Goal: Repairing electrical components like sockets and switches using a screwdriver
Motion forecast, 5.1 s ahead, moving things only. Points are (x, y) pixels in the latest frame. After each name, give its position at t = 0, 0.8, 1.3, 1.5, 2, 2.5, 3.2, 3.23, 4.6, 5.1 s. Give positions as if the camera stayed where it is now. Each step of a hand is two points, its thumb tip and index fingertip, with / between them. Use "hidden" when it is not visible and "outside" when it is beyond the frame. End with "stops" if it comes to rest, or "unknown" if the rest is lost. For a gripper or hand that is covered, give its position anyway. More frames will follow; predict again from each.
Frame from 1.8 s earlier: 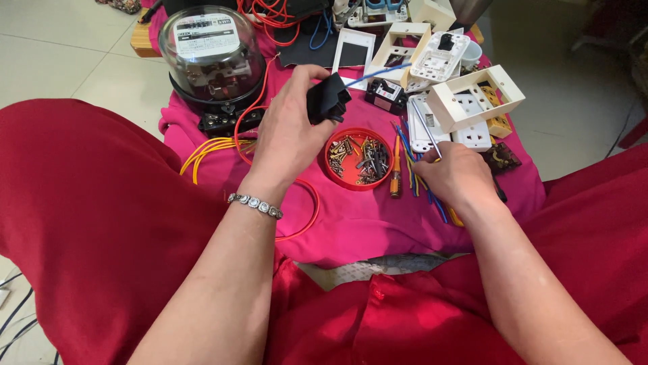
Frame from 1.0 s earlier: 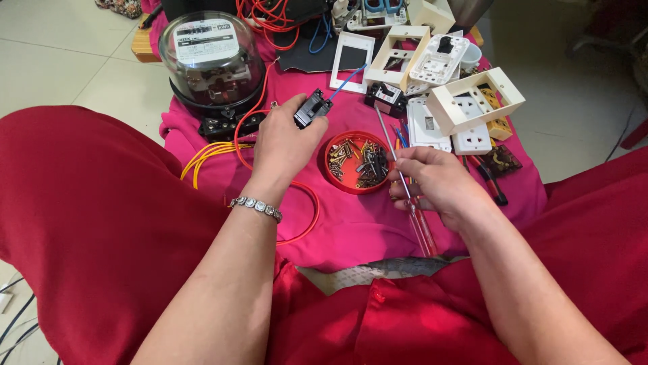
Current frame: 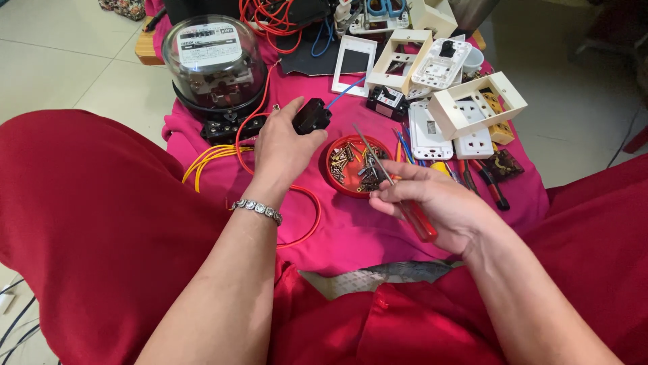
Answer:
black circuit breaker with yellow wires: (311, 117) (307, 114) (307, 116) (307, 119) (311, 123) (309, 128) (303, 128) (303, 128) (304, 127) (308, 130)
long red-handled screwdriver: (393, 184) (383, 182) (383, 186) (377, 190) (378, 191) (380, 189) (377, 183) (379, 186) (382, 189) (378, 200)
short blue wire: (347, 90) (345, 82) (344, 88) (347, 94) (350, 99) (348, 103) (340, 104) (340, 104) (343, 111) (346, 117)
left hand: (323, 133)/(302, 102) (324, 137)/(305, 103) (319, 143)/(311, 107) (318, 147)/(313, 110) (320, 151)/(318, 117) (314, 154)/(310, 118) (313, 154)/(304, 118) (313, 154)/(304, 118) (311, 155)/(306, 119) (312, 157)/(310, 120)
right hand: (381, 196)/(378, 164) (387, 179)/(380, 170) (399, 182)/(374, 173) (390, 188)/(365, 177) (381, 194)/(370, 179) (380, 203)/(381, 178) (380, 204)/(377, 177) (382, 201)/(376, 186) (387, 193)/(379, 191) (378, 214)/(378, 208)

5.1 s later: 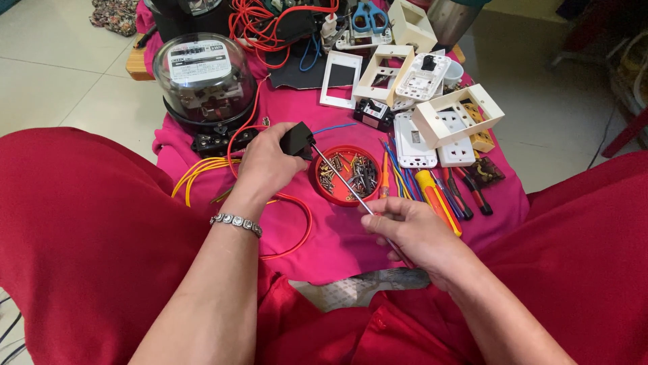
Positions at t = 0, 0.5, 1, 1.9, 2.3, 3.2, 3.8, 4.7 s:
black circuit breaker with yellow wires: (298, 141) (304, 145) (311, 148) (318, 151) (323, 154) (323, 149) (339, 169) (304, 122)
long red-handled screwdriver: (367, 209) (370, 214) (372, 220) (383, 224) (386, 224) (401, 180) (412, 180) (423, 173)
short blue wire: (334, 128) (343, 136) (349, 139) (358, 144) (361, 147) (358, 142) (377, 170) hidden
left hand: (302, 167)/(299, 131) (304, 172)/(307, 135) (311, 174)/(316, 136) (317, 178)/(325, 138) (319, 182)/(328, 142) (321, 177)/(328, 135) (330, 192)/(351, 153) (318, 123)/(301, 115)
right hand: (367, 223)/(367, 217) (372, 219)/(371, 228) (370, 213)/(359, 228) (367, 215)/(373, 221) (371, 215)/(375, 218) (390, 184)/(384, 180) (388, 183)/(388, 178) (418, 172)/(413, 166)

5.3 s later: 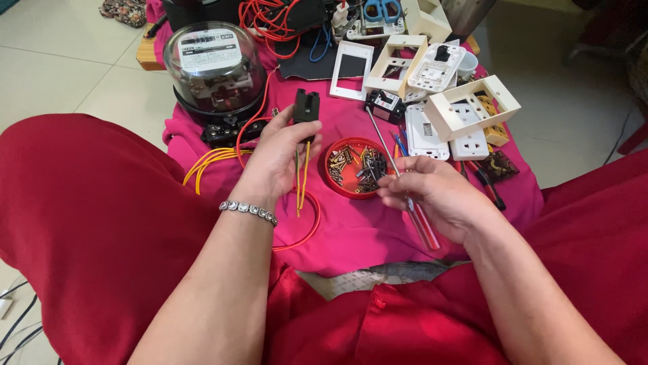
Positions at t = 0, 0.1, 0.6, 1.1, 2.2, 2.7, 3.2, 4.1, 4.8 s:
black circuit breaker with yellow wires: (306, 112) (303, 110) (307, 108) (319, 121) (291, 93) (302, 91) (307, 143) stops
long red-handled screwdriver: (399, 176) (394, 174) (384, 174) (388, 182) (399, 169) (399, 164) (389, 191) (388, 193) (387, 188)
left hand: (321, 124)/(299, 106) (318, 124)/(295, 109) (320, 120)/(297, 105) (328, 143)/(313, 120) (306, 93)/(289, 89) (310, 106)/(294, 78) (314, 153)/(308, 139) (315, 160)/(309, 138) (313, 151)/(307, 133)
right hand: (388, 180)/(389, 167) (388, 180)/(384, 163) (380, 199)/(377, 174) (398, 198)/(391, 175) (398, 184)/(397, 165) (410, 182)/(395, 163) (391, 202)/(384, 190) (392, 205)/(383, 193) (396, 190)/(385, 189)

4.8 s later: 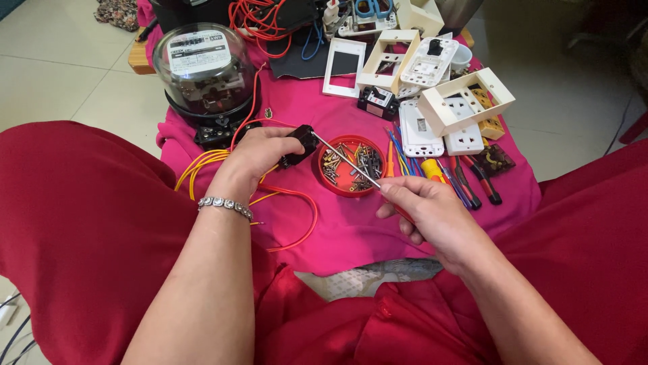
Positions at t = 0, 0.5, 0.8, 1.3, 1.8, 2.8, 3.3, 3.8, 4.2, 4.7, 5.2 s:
black circuit breaker with yellow wires: (299, 145) (300, 144) (300, 144) (299, 140) (297, 136) stops
right hand: (387, 187)/(377, 186) (383, 189)/(375, 187) (382, 199)/(373, 192) (382, 191)/(375, 193) (384, 190)/(383, 201) (383, 188)/(379, 207) (383, 183)/(377, 199) (384, 183)/(373, 194) (386, 177)/(374, 187) (375, 181)/(370, 194) (371, 187)/(378, 192)

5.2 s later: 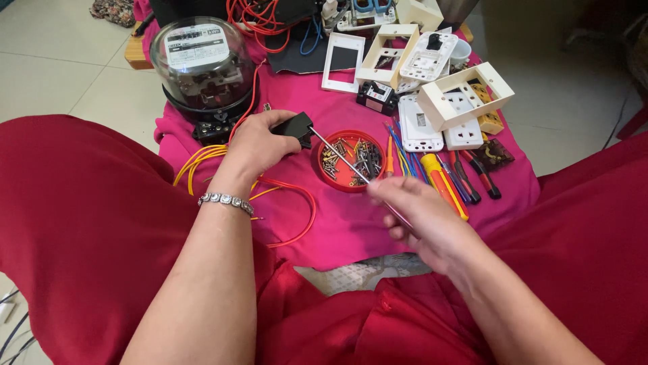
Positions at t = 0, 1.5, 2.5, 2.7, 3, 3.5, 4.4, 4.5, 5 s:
left hand: (299, 150)/(295, 119) (301, 149)/(298, 118) (298, 127)/(291, 106) (299, 131)/(295, 105) (298, 134)/(296, 104) (296, 133)/(295, 105) (293, 145)/(295, 113) stops
right hand: (370, 184)/(376, 189) (375, 190)/(367, 183) (380, 185)/(371, 177) (380, 185)/(371, 179) (381, 177)/(364, 184) (380, 182)/(372, 180) (366, 199)/(383, 192) (372, 197)/(385, 195) (378, 190)/(385, 193)

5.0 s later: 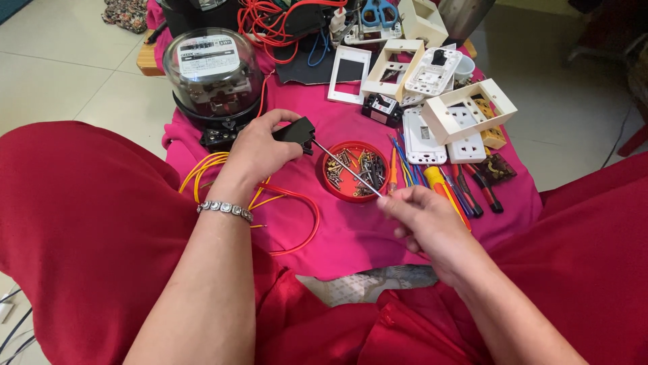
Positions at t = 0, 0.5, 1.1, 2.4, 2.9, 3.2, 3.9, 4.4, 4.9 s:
right hand: (381, 200)/(388, 203) (382, 197)/(386, 203) (389, 190)/(380, 202) (384, 189)/(380, 204) (382, 189)/(374, 204) (370, 199)/(375, 203) (377, 193)/(370, 206) (379, 198)/(367, 207) (385, 196)/(369, 204)

